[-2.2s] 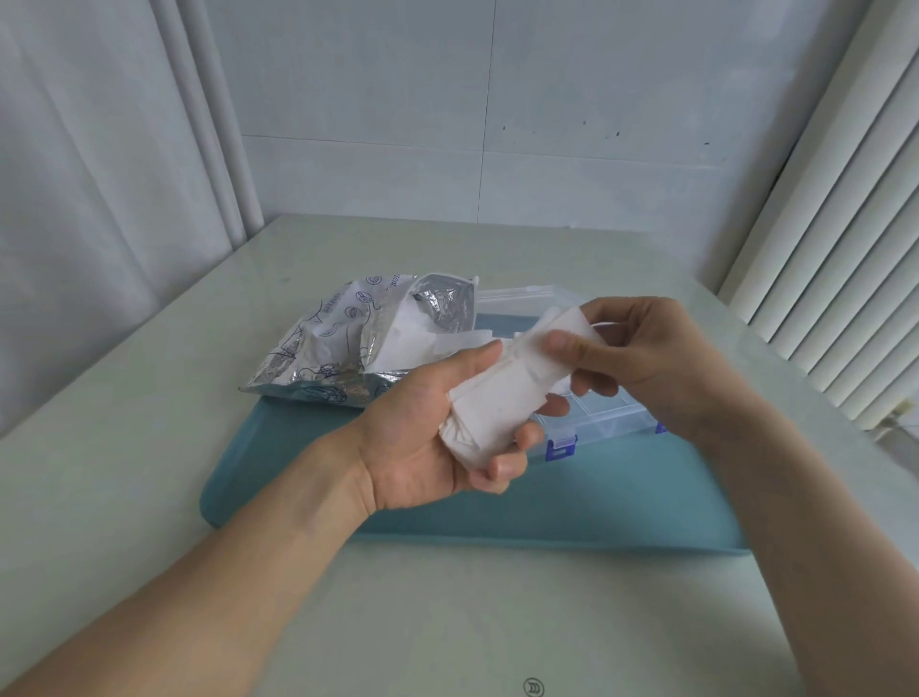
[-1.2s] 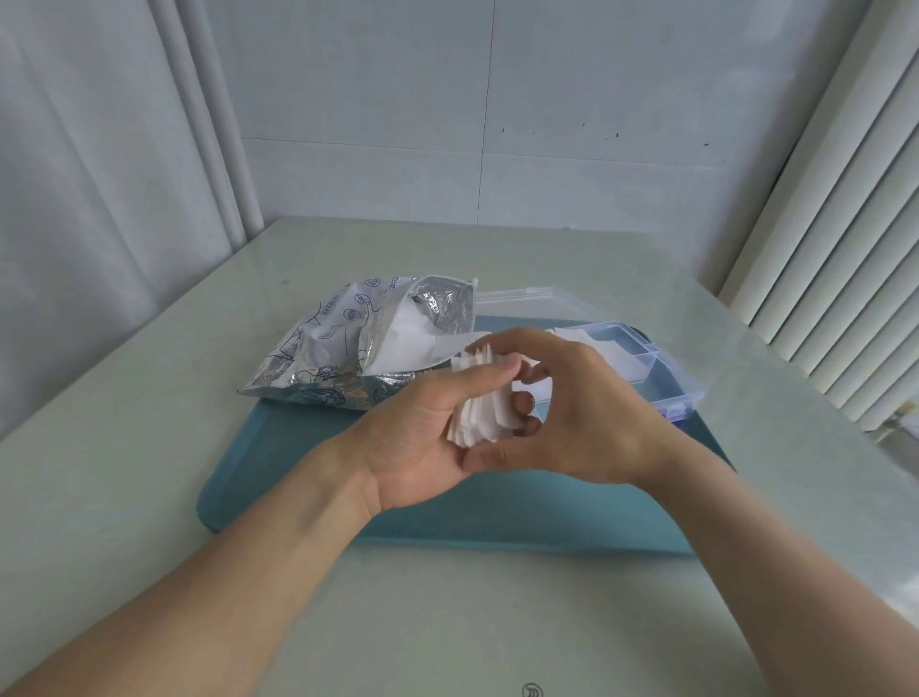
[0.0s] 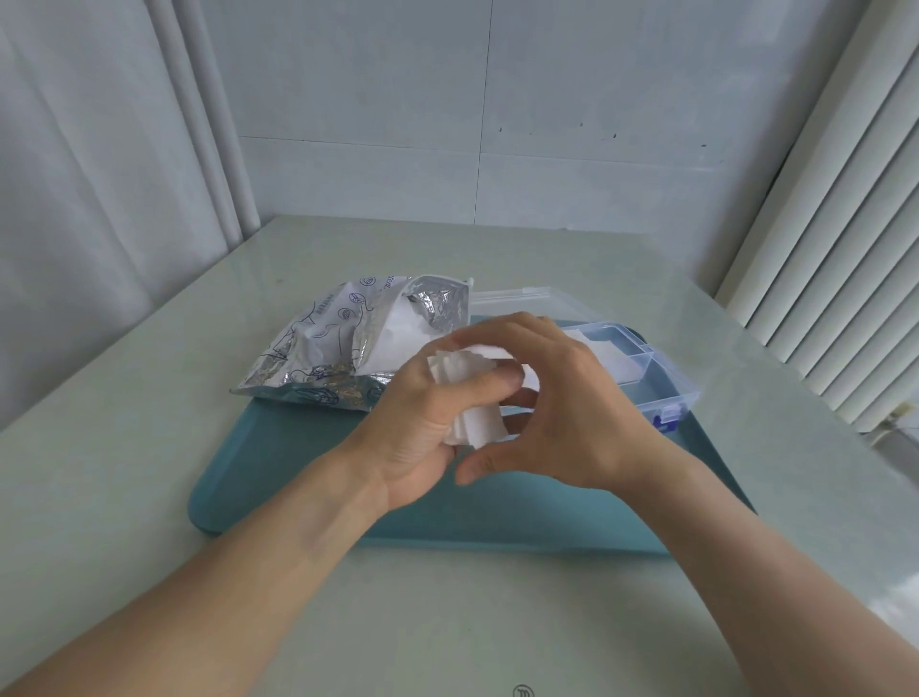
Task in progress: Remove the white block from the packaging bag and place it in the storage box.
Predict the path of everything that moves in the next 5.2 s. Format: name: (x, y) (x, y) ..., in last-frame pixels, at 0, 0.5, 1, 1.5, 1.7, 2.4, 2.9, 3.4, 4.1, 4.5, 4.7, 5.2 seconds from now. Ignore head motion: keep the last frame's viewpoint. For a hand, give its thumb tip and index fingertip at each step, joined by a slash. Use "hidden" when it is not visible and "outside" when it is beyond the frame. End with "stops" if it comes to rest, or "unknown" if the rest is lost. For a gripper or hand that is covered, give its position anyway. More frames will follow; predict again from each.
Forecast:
stack of white cotton pads: (468, 401) (474, 418) (474, 426) (483, 416) (472, 435) (627, 306) (640, 323) (639, 376) (633, 390) (629, 388) (629, 401) (634, 402)
clear plastic compartment box: (600, 377) (600, 377) (600, 377) (600, 377) (600, 377) (600, 377) (579, 402) (556, 418) stops
left hand: (530, 380)/(529, 343) (521, 389)/(528, 370) (521, 399)/(525, 357) (537, 430)/(538, 402) (522, 440)/(540, 411) (501, 400)/(514, 356) (530, 428)/(519, 439) (540, 440)/(524, 450) (546, 438)/(531, 442) stops
right hand: (454, 482)/(447, 348) (456, 463)/(437, 353) (451, 462)/(438, 362) (492, 451)/(447, 379) (508, 461)/(432, 386) (645, 301)/(654, 281) (664, 310)/(638, 281) (673, 346)/(611, 336) (642, 357)/(622, 336) (636, 364)/(639, 352) (630, 378)/(629, 372) (631, 398)/(624, 375)

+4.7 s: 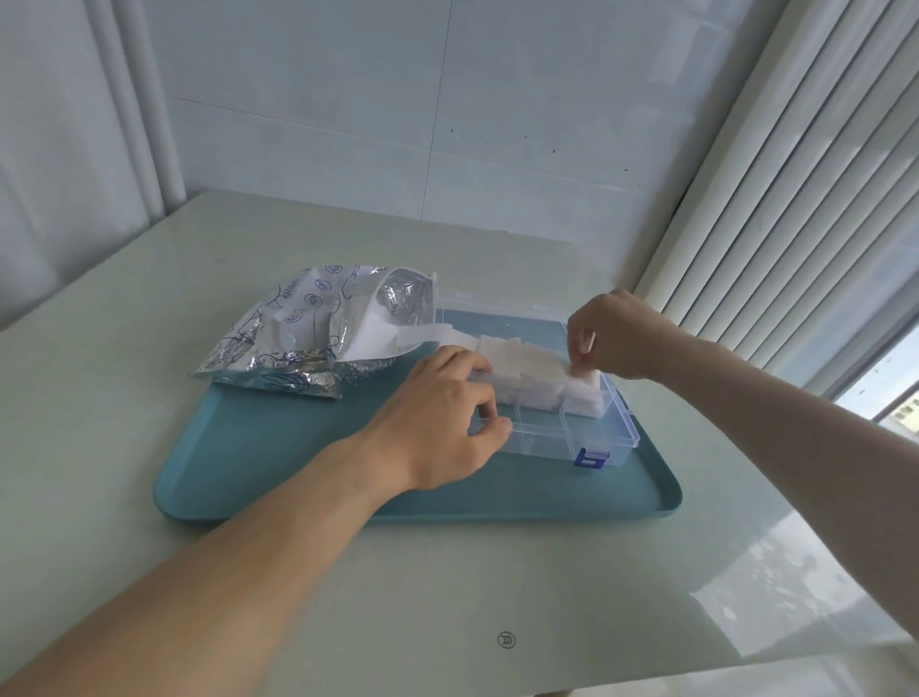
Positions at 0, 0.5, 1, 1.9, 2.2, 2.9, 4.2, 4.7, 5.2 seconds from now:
stack of white cotton pads: hidden hidden hidden (371, 330) (380, 344) (363, 327) (497, 321) (484, 341) (498, 349)
left hand: (512, 417)/(498, 423) (512, 415)/(498, 421) (511, 410)/(496, 414) (314, 288)/(317, 319) (319, 296)/(318, 324) (312, 288)/(317, 320) (488, 323)/(449, 262) (448, 332)/(466, 328) (417, 318)/(434, 323)
right hand: (576, 369)/(577, 364) (578, 387)/(570, 367) (580, 387)/(570, 371) (409, 333)/(373, 324) (395, 370)/(387, 330) (328, 342)/(359, 328) (504, 336)/(487, 318) (485, 348)/(506, 331) (517, 355)/(518, 339)

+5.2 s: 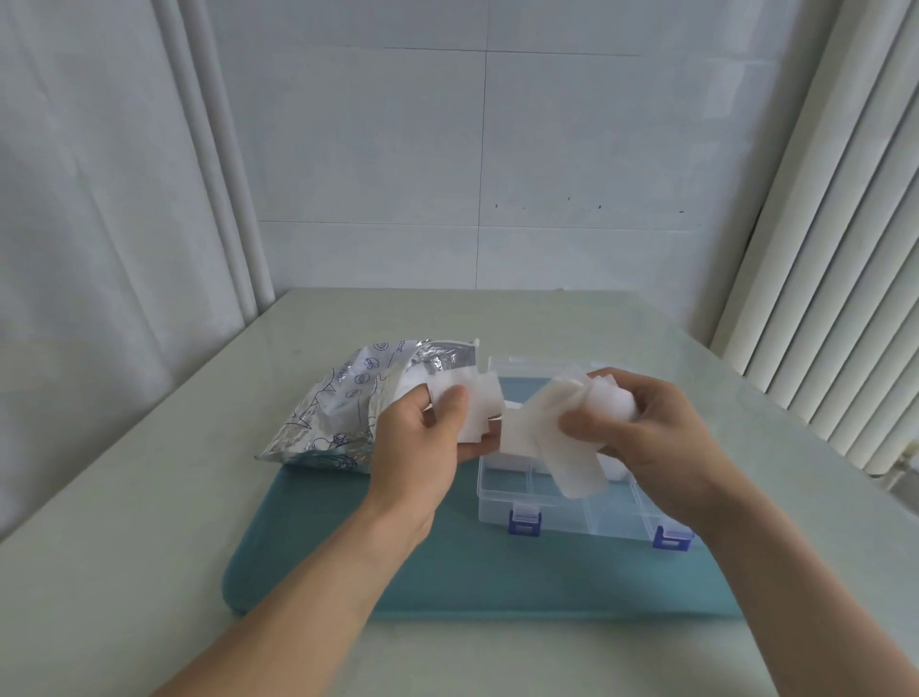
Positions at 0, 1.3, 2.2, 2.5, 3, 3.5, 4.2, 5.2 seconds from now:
stack of white cotton pads: (543, 421) (557, 400) (546, 429) (589, 392) (559, 404) (545, 422) (540, 426) (525, 415)
left hand: (460, 394)/(478, 397) (488, 420)/(519, 419) (528, 420)/(555, 448) (511, 439)/(530, 454) (520, 450)/(523, 465) (537, 462)/(541, 455) (497, 383)/(551, 436) (503, 399)/(524, 414)
right hand: (561, 428)/(562, 410) (550, 389)/(564, 383) (535, 422)/(545, 409) (595, 362)/(593, 363) (566, 369)/(570, 373) (539, 409)/(542, 418) (535, 418)/(560, 397) (538, 425)/(545, 423)

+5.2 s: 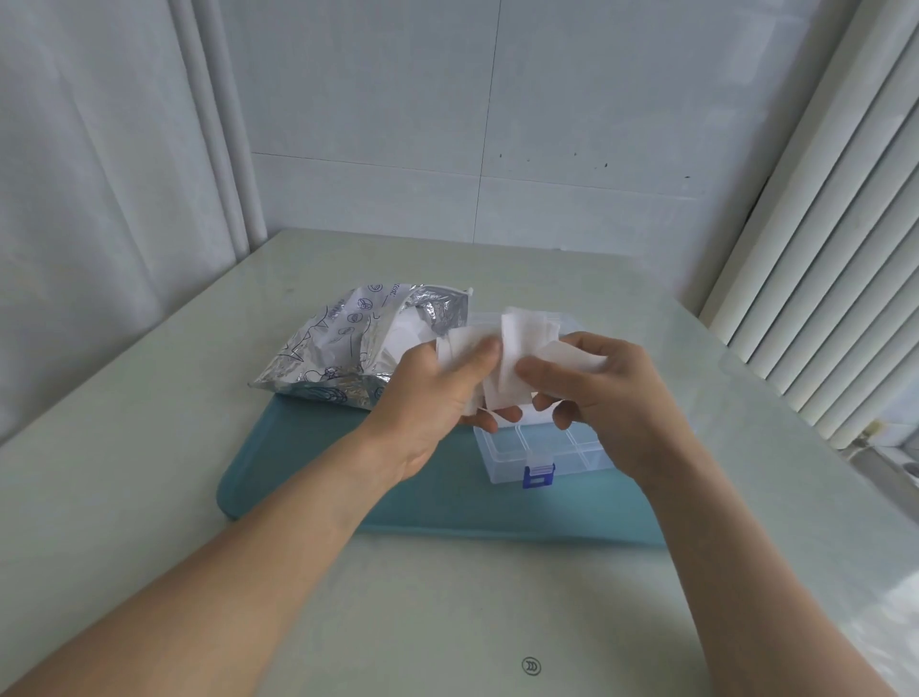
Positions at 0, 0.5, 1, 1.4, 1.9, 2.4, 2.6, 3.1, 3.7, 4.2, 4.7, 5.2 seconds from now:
stack of white cotton pads: (513, 358) (513, 362) (511, 364) (507, 370) (504, 374) (504, 368) (517, 381) (515, 386) (499, 425) (495, 407) (497, 374) (501, 382)
left hand: (492, 341)/(511, 357) (491, 334)/(521, 354) (495, 330)/(525, 350) (484, 317)/(537, 352) (502, 344)/(518, 365) (514, 387)/(506, 369) (522, 394)/(511, 383) (532, 394)/(516, 404) (539, 366)/(565, 410) (516, 319)/(563, 379) (546, 366)/(557, 349) (503, 314)/(540, 349)
right hand: (524, 367)/(531, 367) (525, 364)/(522, 366) (537, 345)/(543, 369) (519, 364)/(521, 383) (524, 351)/(542, 361) (547, 334)/(545, 343) (532, 427)/(542, 372) (540, 399)/(544, 373) (519, 380)/(521, 379) (505, 357)/(511, 327) (466, 441)/(489, 331) (461, 438)/(485, 340)

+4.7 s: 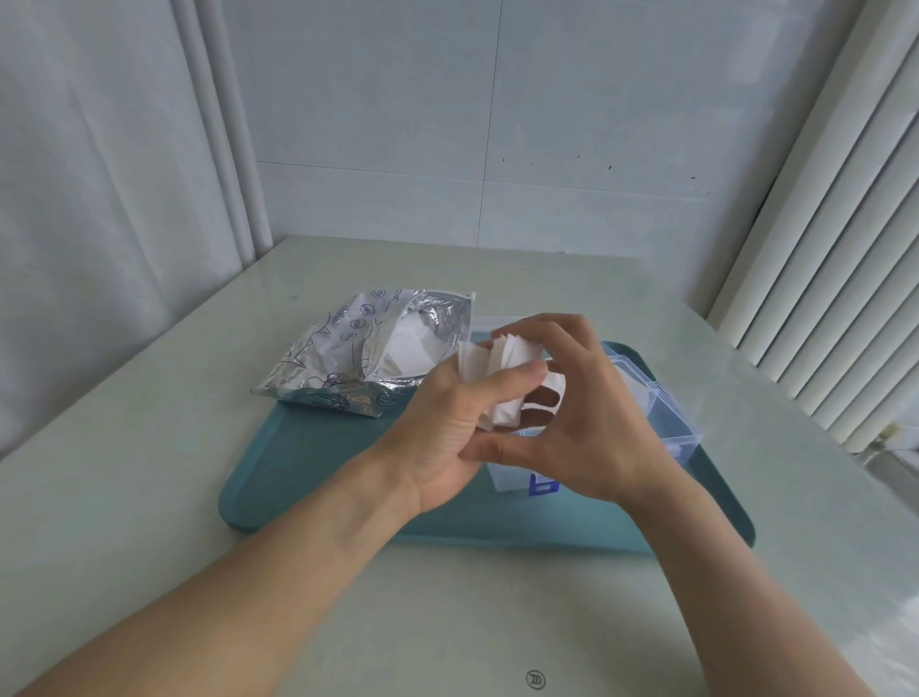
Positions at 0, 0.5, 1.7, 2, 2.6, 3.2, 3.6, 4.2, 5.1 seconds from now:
stack of white cotton pads: (498, 379) (502, 387) (510, 381) (516, 388) (527, 377) (503, 393) (512, 392) (505, 385) (531, 354)
left hand: (547, 371)/(558, 354) (503, 319)/(542, 354) (480, 314)/(540, 372) (487, 311)/(578, 371) (520, 347)/(561, 383) (512, 339)/(552, 351) (518, 349)/(551, 368) (531, 398)/(521, 373) (502, 370)/(490, 359)
right hand: (467, 448)/(490, 337) (462, 445)/(486, 345) (556, 337)/(562, 320) (542, 351)/(550, 323) (581, 335)/(582, 313) (521, 388)/(535, 387) (534, 376)/(547, 389) (532, 368)/(530, 371) (589, 340)/(602, 351)

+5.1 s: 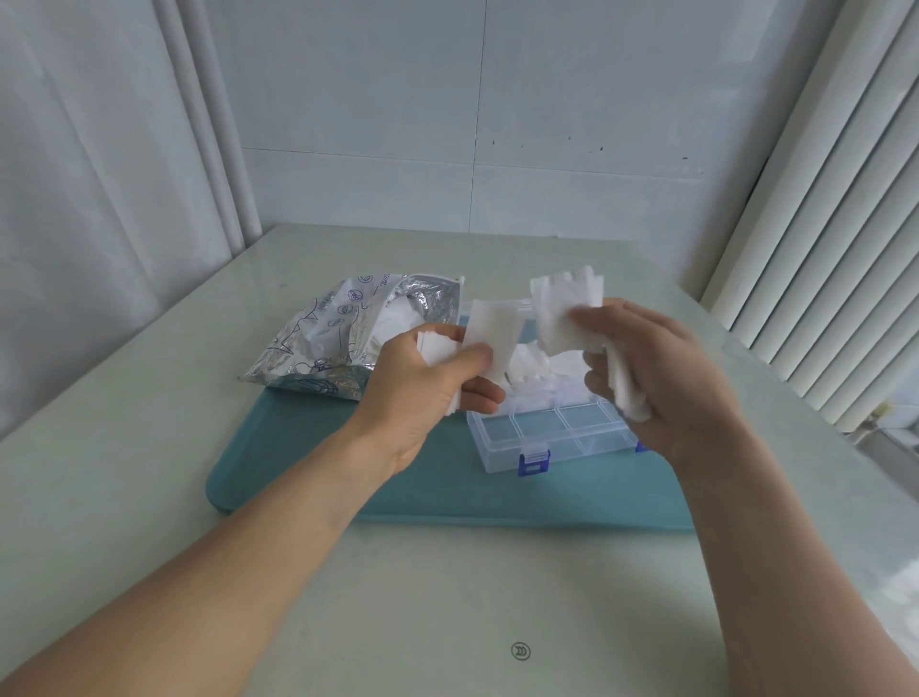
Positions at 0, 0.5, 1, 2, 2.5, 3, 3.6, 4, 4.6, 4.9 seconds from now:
stack of white cotton pads: (517, 335) (494, 378) (496, 349) (512, 409) (494, 383) (479, 396) (480, 397) (481, 400) (627, 326) (616, 351)
left hand: (488, 352)/(477, 341) (481, 316)/(543, 361) (459, 296)/(496, 339) (559, 379)/(567, 414) (528, 332)/(559, 356) (519, 334)/(538, 356) (528, 392)/(538, 376) (519, 431)/(499, 317) (549, 464)/(535, 412) (529, 448)/(525, 417)
right hand: (574, 320)/(586, 330) (520, 356)/(529, 367) (522, 332)/(522, 335) (548, 300)/(537, 325) (530, 322)/(518, 332) (500, 351)/(485, 320) (451, 450)/(451, 343) (476, 435)/(463, 385) (637, 313)/(609, 292) (625, 338)/(620, 328)

